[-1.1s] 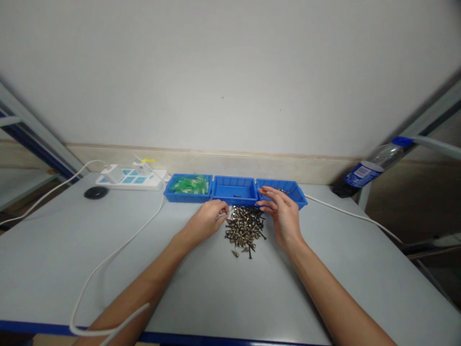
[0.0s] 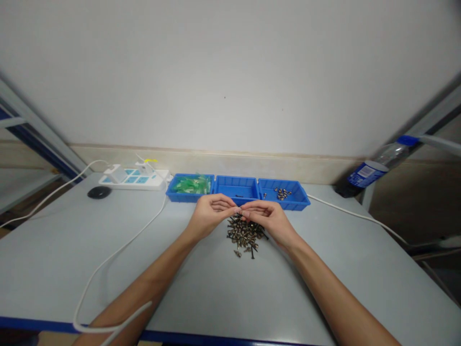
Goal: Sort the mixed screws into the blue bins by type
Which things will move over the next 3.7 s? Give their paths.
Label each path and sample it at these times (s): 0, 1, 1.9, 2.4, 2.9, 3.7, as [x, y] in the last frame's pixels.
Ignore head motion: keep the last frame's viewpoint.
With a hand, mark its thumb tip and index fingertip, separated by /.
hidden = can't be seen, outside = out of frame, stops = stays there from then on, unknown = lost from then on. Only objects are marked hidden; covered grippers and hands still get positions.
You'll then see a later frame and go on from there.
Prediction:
short silver screw: [241, 210] [260, 200] hidden hidden hidden hidden
long black screw: hidden hidden [237, 208] [238, 198] [239, 189] [239, 189]
left hand: [242, 209]/[235, 207] [230, 217]/[234, 219] [235, 211]/[234, 209] [229, 216]/[234, 216] [229, 219]/[234, 219] [223, 213]/[229, 214]
right hand: [243, 213]/[242, 208] [268, 192]/[264, 193] [241, 216]/[239, 210] [249, 203]/[251, 187] [254, 200]/[252, 194] [254, 202]/[251, 199]

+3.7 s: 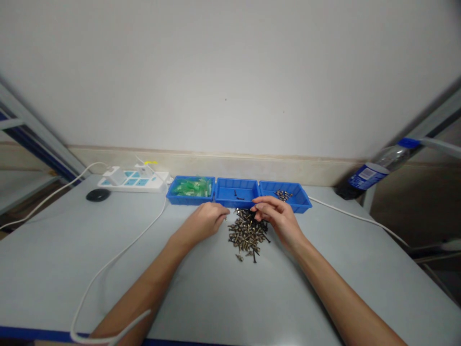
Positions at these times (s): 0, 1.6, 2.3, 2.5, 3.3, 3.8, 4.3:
short silver screw: [228, 213] [243, 217] hidden hidden hidden hidden hidden
short silver screw: hidden hidden hidden hidden [239, 211] [246, 215] [261, 200]
left hand: [224, 216]/[230, 217] [243, 217]/[240, 216] [232, 216]/[240, 214] unknown
right hand: [256, 205]/[253, 201] [245, 220]/[243, 214] [281, 190]/[275, 190] [278, 192]/[274, 191] [252, 208]/[250, 206] [248, 219]/[245, 213] [268, 195]/[263, 196]

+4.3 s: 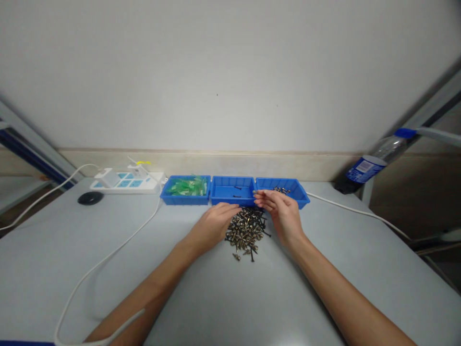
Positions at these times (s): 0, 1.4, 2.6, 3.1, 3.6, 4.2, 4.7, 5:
short silver screw: hidden hidden hidden [231, 212] [237, 211] [249, 203] hidden hidden
left hand: [232, 217]/[244, 212] [237, 214]/[235, 205] [229, 218]/[235, 220] [229, 215]/[231, 217] [237, 212]/[237, 210] [234, 214]/[242, 209] [230, 218]/[238, 217] [228, 215]/[229, 217]
right hand: [264, 192]/[259, 193] [255, 200]/[250, 201] [272, 190]/[269, 185] [269, 191]/[265, 186] [253, 201]/[249, 200] [254, 199]/[250, 198] [267, 192]/[266, 183] [261, 194]/[256, 191]

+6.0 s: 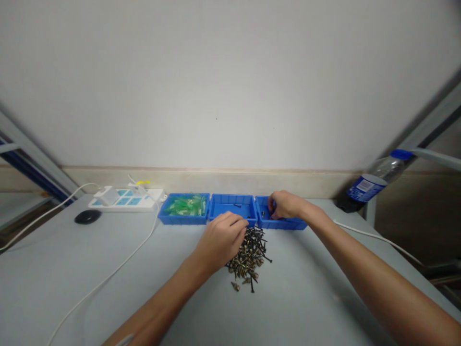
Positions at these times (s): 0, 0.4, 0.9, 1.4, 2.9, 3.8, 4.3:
left hand: [245, 228]/[249, 227] [263, 226]/[265, 222] [264, 224]/[266, 217] [264, 227]/[262, 230] [263, 226]/[265, 227] [227, 219]/[232, 216] [227, 240]/[232, 236]
right hand: [276, 219]/[271, 215] [275, 213]/[269, 207] [276, 207]/[277, 200] [290, 206]/[287, 205] [284, 215]/[276, 214] [261, 203]/[261, 198] [239, 225]/[232, 219]

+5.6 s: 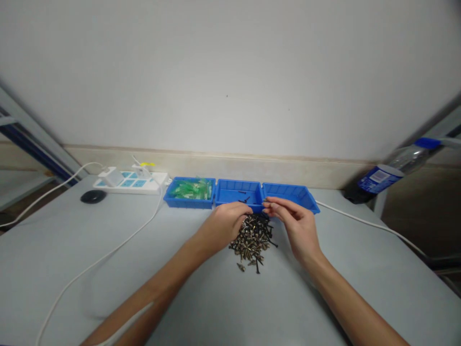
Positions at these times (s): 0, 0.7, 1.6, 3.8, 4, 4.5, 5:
long black screw: hidden hidden hidden hidden [240, 215] [244, 214] [252, 224]
left hand: [245, 217]/[255, 215] [241, 216]/[248, 220] [233, 217]/[238, 220] [232, 220]/[236, 227] [230, 217]/[236, 221] [243, 218]/[247, 214] [250, 224]/[250, 219]
right hand: [271, 204]/[267, 200] [280, 199]/[277, 193] [277, 202]/[274, 198] [287, 198]/[282, 192] [283, 198]/[279, 193] [262, 215]/[258, 208] [259, 227]/[256, 221]

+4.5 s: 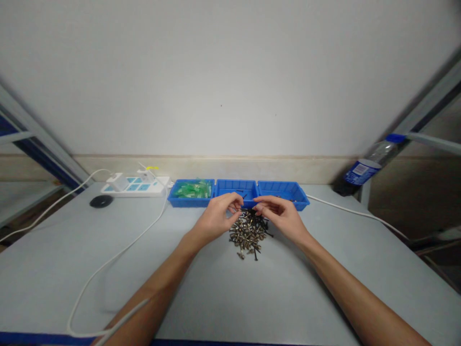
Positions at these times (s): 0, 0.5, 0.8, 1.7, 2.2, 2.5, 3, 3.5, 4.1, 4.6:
long black screw: [241, 208] [247, 215] [247, 217] [235, 194] hidden hidden hidden hidden hidden hidden
long black screw: hidden hidden hidden hidden [243, 213] [249, 207] [231, 190] [229, 196] hidden hidden
left hand: [240, 211]/[243, 207] [246, 216]/[246, 211] [247, 218]/[246, 212] [234, 198]/[239, 192] [240, 216]/[248, 217] [248, 208]/[246, 206] [233, 194]/[232, 186] unknown
right hand: [256, 207]/[253, 202] [253, 217]/[251, 213] [252, 219]/[249, 214] [257, 208]/[256, 205] [259, 207]/[256, 205] [254, 212]/[252, 206] [258, 207]/[256, 203] stops

